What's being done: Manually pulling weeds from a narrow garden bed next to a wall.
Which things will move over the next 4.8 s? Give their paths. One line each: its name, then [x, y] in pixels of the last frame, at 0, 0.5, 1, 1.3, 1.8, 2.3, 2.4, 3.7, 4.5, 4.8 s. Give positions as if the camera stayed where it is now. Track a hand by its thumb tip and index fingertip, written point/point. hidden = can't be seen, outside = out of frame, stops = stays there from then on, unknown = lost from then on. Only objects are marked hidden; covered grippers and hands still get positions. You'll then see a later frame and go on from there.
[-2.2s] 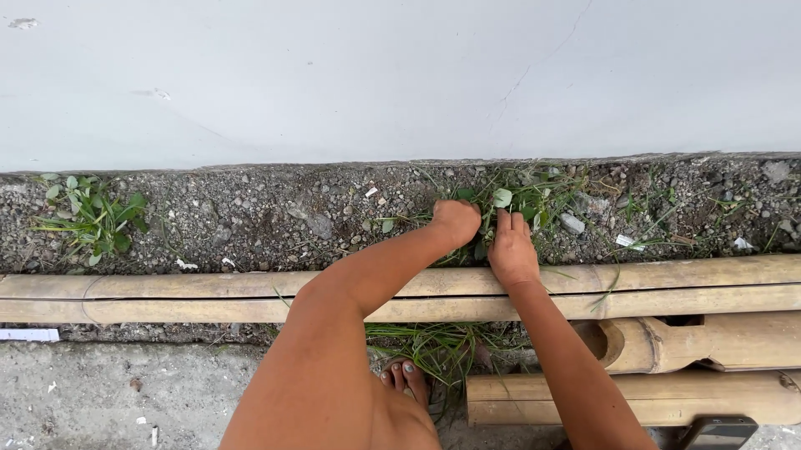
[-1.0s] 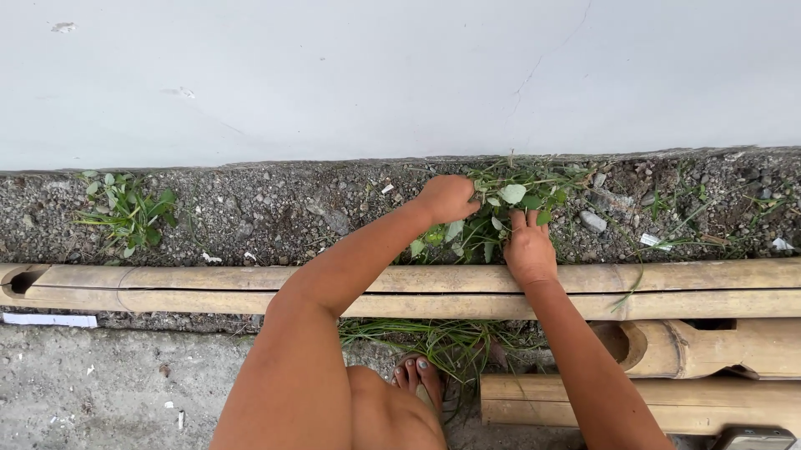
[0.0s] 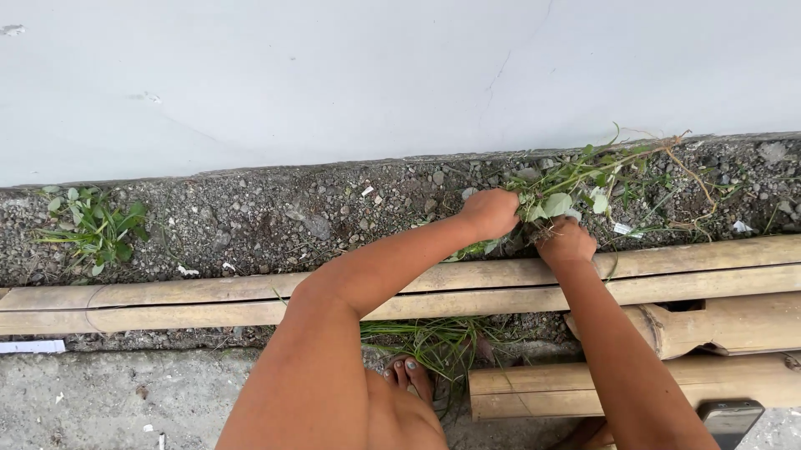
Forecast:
large bunch of leafy weeds: [566, 190] [536, 179] [542, 180] [546, 187] [548, 178] [536, 174] [534, 171] [528, 202] [508, 218] [483, 209]
left hand: [520, 213]/[505, 225] [487, 202]/[477, 208] [495, 205]/[486, 209] [500, 210]/[491, 213] [502, 201]/[492, 203] [490, 196]/[479, 198] [487, 194]/[477, 197] [485, 223]/[476, 226] [475, 219]/[468, 227] [472, 208]/[474, 180]
right hand: [542, 235]/[557, 224] [538, 234]/[538, 220] [534, 228]/[543, 226] [530, 236]/[536, 231] [562, 211]/[588, 201] [573, 194]/[578, 187] [577, 187]/[587, 175] [506, 229]/[512, 232] [466, 252]/[488, 215] [467, 227]/[479, 210]

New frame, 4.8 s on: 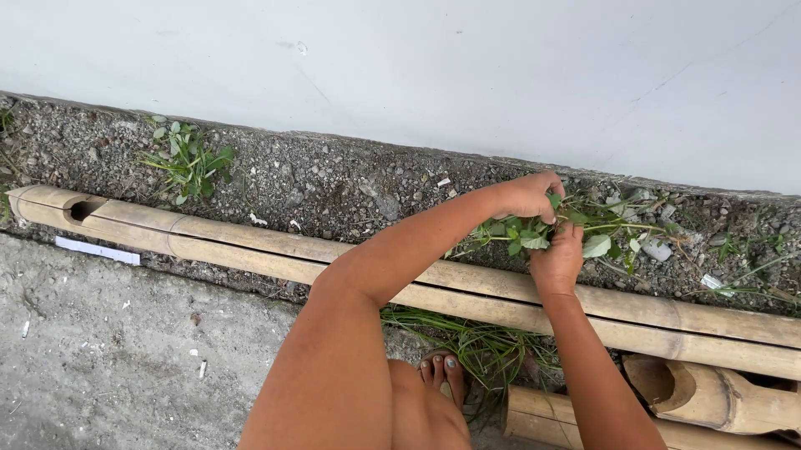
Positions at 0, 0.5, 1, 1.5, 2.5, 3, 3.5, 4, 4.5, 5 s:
large bunch of leafy weeds: [561, 225] [556, 238] [559, 235] [560, 232] [562, 234] [564, 232] [576, 235] [620, 210] [649, 250] [653, 247]
left hand: [551, 221]/[557, 193] [472, 197]/[469, 198] [438, 217]/[435, 219] [519, 204]/[524, 201] [510, 200]/[500, 213] [548, 213]/[548, 197] [586, 221]/[580, 217] [588, 191]/[568, 180] [562, 239]/[573, 232] [500, 210]/[496, 205]
right hand: [538, 239]/[555, 224] [554, 249]/[568, 233] [545, 235]/[560, 232] [541, 234]/[556, 235] [545, 231]/[562, 227] [547, 233]/[565, 226] [538, 245]/[558, 232] [611, 237]/[626, 197] [632, 280]/[654, 250] [628, 277]/[652, 249]

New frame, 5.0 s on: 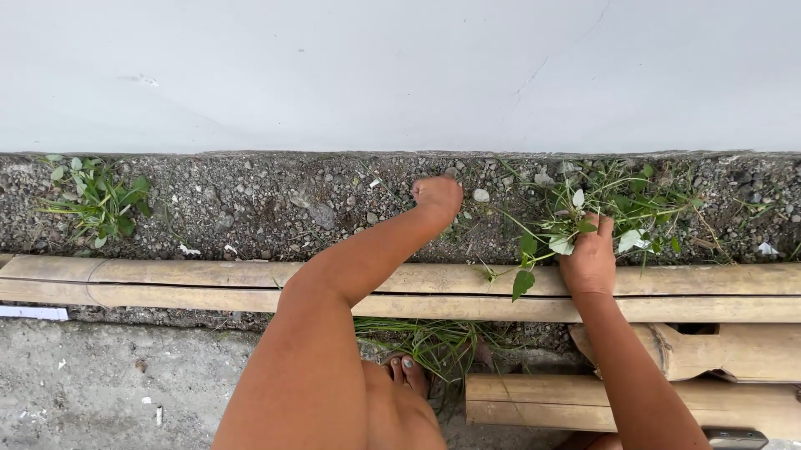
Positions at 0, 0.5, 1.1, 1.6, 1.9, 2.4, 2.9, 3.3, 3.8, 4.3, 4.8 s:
large bunch of leafy weeds: [586, 217] [591, 214] [593, 214] [593, 214] [592, 212] [593, 213] [597, 213] stops
small tuft of grass and weeds: hidden hidden [474, 226] [518, 230] [515, 228] [493, 237] [521, 184] [475, 246] [493, 217] [535, 249] [537, 171]
left hand: [442, 199]/[438, 194] [471, 182]/[487, 167] [514, 196]/[523, 181] [516, 196]/[529, 179] [532, 202]/[531, 187] [484, 212]/[475, 220] [514, 168]/[518, 153] [460, 231]/[477, 227] [487, 191]/[509, 176] [539, 242]/[541, 239] [525, 176]/[528, 159]

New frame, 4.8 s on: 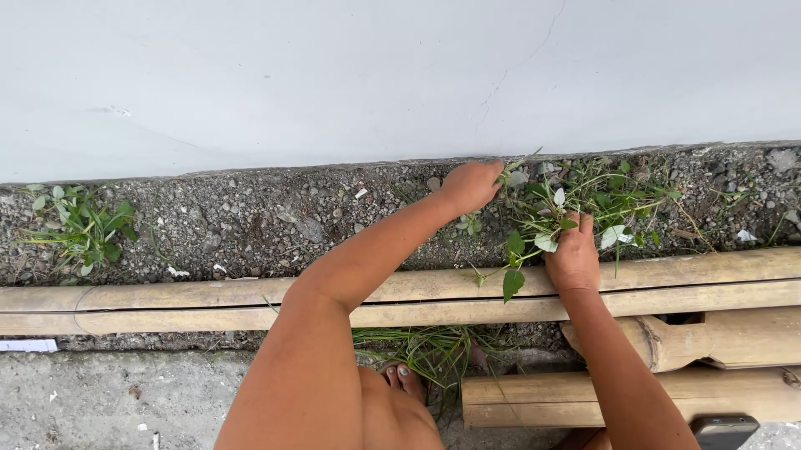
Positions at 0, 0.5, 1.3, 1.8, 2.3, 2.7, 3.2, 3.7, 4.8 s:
small tuft of grass and weeds: [511, 177] [471, 238] [476, 184] [467, 235] [477, 203] [506, 261] [455, 193] [499, 212] [497, 221]
left hand: [498, 183]/[501, 166] [430, 241]/[454, 232] [455, 194]/[462, 175] [442, 227]/[458, 220] [443, 199]/[451, 182] [502, 242]/[500, 241] [425, 192]/[431, 181] [487, 192]/[495, 173] [483, 194]/[494, 178]

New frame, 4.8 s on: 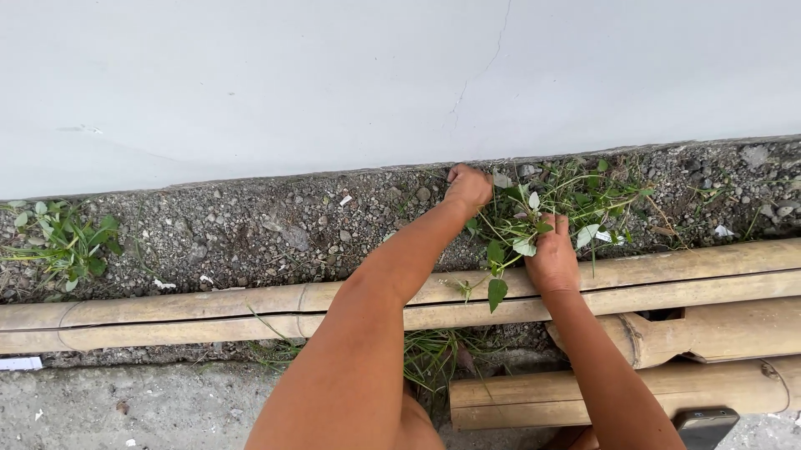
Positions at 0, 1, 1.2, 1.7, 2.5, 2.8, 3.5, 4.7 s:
small tuft of grass and weeds: [481, 222] [504, 234] [494, 251] [483, 225] [495, 234] [486, 178] [439, 204] [424, 196]
left hand: [465, 196]/[476, 180] [500, 218]/[490, 229] [486, 240]/[481, 244] [467, 222]/[480, 207] [482, 226]/[495, 220] [466, 179]/[461, 180] [424, 207]/[418, 203] [398, 189]/[395, 193]
right hand: [535, 253]/[542, 220] [528, 249]/[538, 219] [529, 245]/[539, 219] [528, 239]/[541, 219] stops

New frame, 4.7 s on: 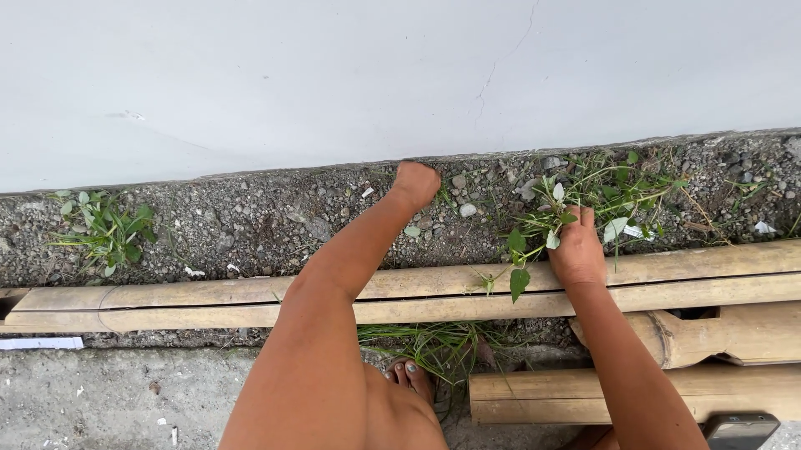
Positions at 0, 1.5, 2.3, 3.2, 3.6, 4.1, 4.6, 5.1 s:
small tuft of grass and weeds: [446, 193] [485, 184] [509, 220] [487, 252] [487, 242] [493, 188] [491, 229] [501, 171]
left hand: [419, 186]/[417, 190] [452, 182]/[469, 166] [485, 216]/[501, 207] [454, 243]/[446, 246] [463, 244]/[453, 254] [482, 192]/[483, 176] [458, 222]/[485, 216] [477, 179]/[489, 160]

